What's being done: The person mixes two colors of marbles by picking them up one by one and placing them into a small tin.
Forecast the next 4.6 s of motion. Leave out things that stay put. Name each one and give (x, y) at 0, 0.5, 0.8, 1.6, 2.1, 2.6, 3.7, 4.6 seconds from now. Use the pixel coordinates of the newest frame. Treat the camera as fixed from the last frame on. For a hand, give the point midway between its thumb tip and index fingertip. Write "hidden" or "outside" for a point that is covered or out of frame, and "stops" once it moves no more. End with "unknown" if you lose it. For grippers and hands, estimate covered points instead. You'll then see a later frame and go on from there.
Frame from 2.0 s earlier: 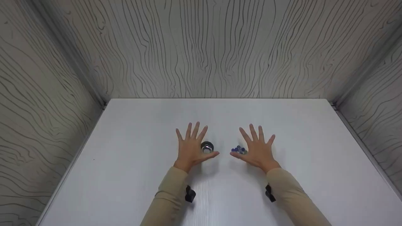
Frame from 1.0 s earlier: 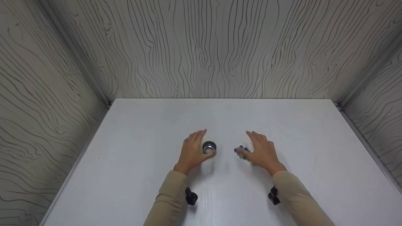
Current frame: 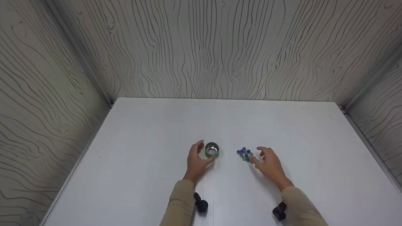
left hand: (214, 154) (216, 153) (216, 153) (216, 154) (218, 155) (220, 157) stops
right hand: (259, 158) (263, 165) (264, 169) (263, 172) stops

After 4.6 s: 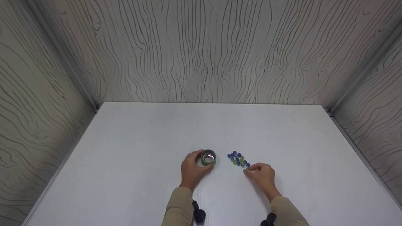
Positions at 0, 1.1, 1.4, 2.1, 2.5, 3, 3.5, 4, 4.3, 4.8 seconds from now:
green glass marble: (247, 169) (248, 167) (249, 166) (242, 160) (235, 159) (230, 157) (225, 157) (222, 156) (219, 156) (216, 155)
right hand: (252, 176) (254, 174) (253, 173) (247, 168) (241, 166) (235, 164) (229, 163) (226, 162) (223, 162) (220, 161)

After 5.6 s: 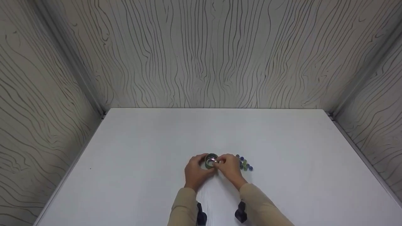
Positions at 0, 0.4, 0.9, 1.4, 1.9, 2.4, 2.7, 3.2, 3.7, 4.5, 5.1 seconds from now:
right hand: (220, 168) (219, 167) (220, 168) (223, 168) (232, 169) (244, 170) (252, 171) (259, 173) (260, 174) (257, 174) (256, 175)

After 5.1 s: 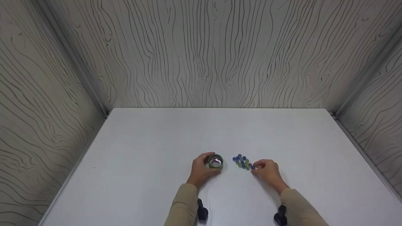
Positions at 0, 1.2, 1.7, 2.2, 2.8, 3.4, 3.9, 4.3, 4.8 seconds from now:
blue glass marble: (253, 167) (253, 168) (254, 167) (254, 166) (251, 165) (248, 164) (244, 163) (240, 162) (236, 161)
right hand: (258, 174) (259, 175) (259, 174) (259, 173) (256, 172) (252, 171) (249, 170) (245, 169) (241, 167)

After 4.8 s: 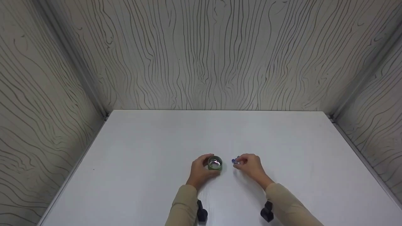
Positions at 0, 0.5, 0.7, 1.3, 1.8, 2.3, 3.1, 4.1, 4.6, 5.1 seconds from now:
blue glass marble: (236, 163) (231, 162) (230, 162) (226, 162) (223, 162) (221, 162) (220, 162) (213, 166) stops
right hand: (240, 169) (235, 169) (234, 169) (230, 168) (227, 168) (225, 168) (224, 169) (225, 169) (227, 171) (232, 172)

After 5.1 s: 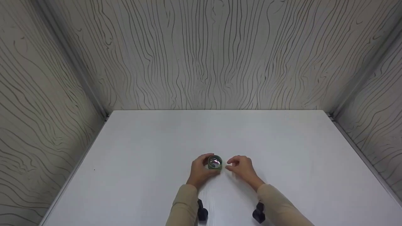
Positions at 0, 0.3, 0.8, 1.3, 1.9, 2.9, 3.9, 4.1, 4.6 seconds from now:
right hand: (232, 171) (234, 171) (242, 170) (247, 170) (251, 174) (252, 175) stops

